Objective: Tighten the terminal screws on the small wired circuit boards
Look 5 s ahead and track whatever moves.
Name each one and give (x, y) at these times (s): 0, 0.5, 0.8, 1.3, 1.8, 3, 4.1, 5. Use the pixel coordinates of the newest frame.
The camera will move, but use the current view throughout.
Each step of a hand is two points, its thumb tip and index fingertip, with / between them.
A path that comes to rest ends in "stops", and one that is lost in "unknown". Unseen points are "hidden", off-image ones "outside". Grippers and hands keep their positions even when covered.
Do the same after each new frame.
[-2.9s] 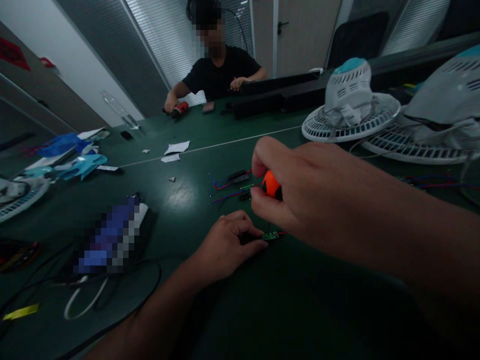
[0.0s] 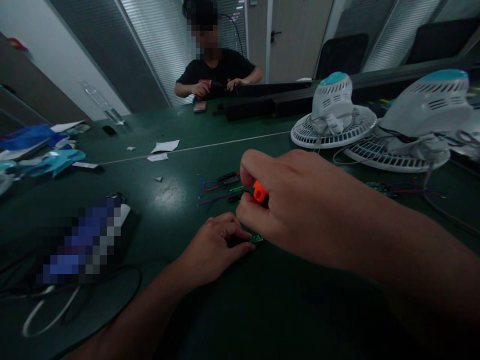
right hand: (243, 199)/(251, 191) (239, 190)/(254, 196) (248, 198)/(250, 188) (237, 191)/(260, 189) (252, 195)/(251, 183) (254, 195)/(257, 191) (251, 198)/(258, 195) (256, 199)/(253, 186)

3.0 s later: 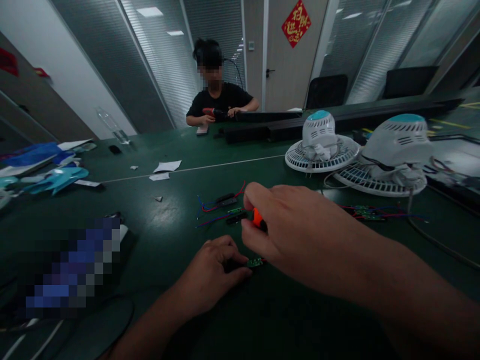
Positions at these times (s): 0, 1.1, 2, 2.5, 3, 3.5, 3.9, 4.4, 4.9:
right hand: (249, 222)/(252, 217) (247, 225)/(253, 221) (251, 226)/(249, 213) (229, 224)/(252, 224) (247, 224)/(242, 209) (231, 218)/(256, 227) (248, 222)/(244, 206) (242, 222)/(245, 214) (249, 220)/(244, 208)

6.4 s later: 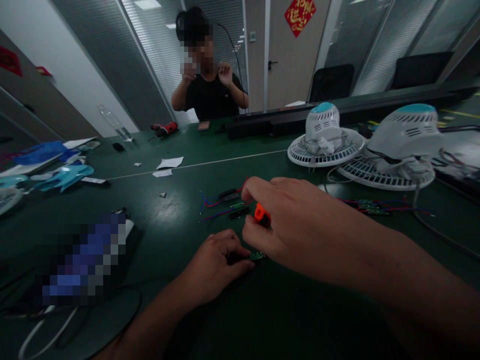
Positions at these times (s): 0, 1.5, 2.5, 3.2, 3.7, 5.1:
right hand: (247, 217)/(247, 207) (253, 220)/(252, 216) (248, 221)/(252, 215) (236, 213)/(255, 218) (248, 219)/(245, 204) (250, 215)/(247, 199)

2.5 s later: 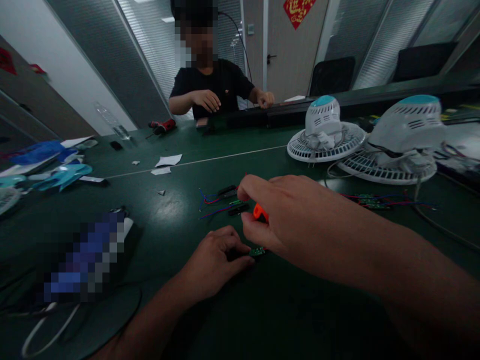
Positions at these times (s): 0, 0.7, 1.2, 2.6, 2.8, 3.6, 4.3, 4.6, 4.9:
right hand: (246, 216)/(250, 211) (234, 209)/(254, 214) (247, 214)/(243, 200) (249, 211)/(245, 195) (247, 210)/(255, 209) (252, 212)/(250, 199) (251, 205)/(255, 206) (254, 212)/(254, 206) (253, 221)/(247, 204)

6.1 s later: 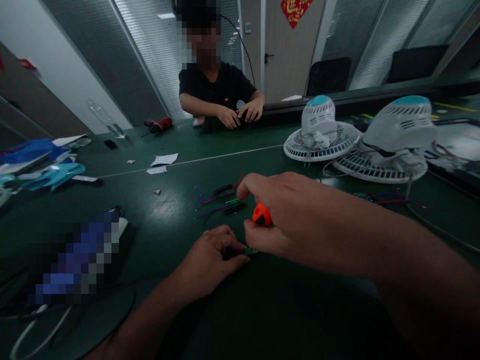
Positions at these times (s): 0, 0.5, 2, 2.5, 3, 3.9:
orange and black screwdriver: (261, 216) (267, 222) hidden (279, 260) (279, 264) (281, 272)
small circuit board with red wire: (251, 251) (251, 252) (222, 226) (223, 232) (224, 233) (227, 235)
left hand: (246, 258)/(250, 256) (244, 257)/(251, 254) (227, 230)/(226, 216) (228, 233)/(228, 218) (230, 237)/(229, 220) (233, 239)/(232, 222)
right hand: (250, 222)/(242, 205) (251, 219)/(263, 226) unknown

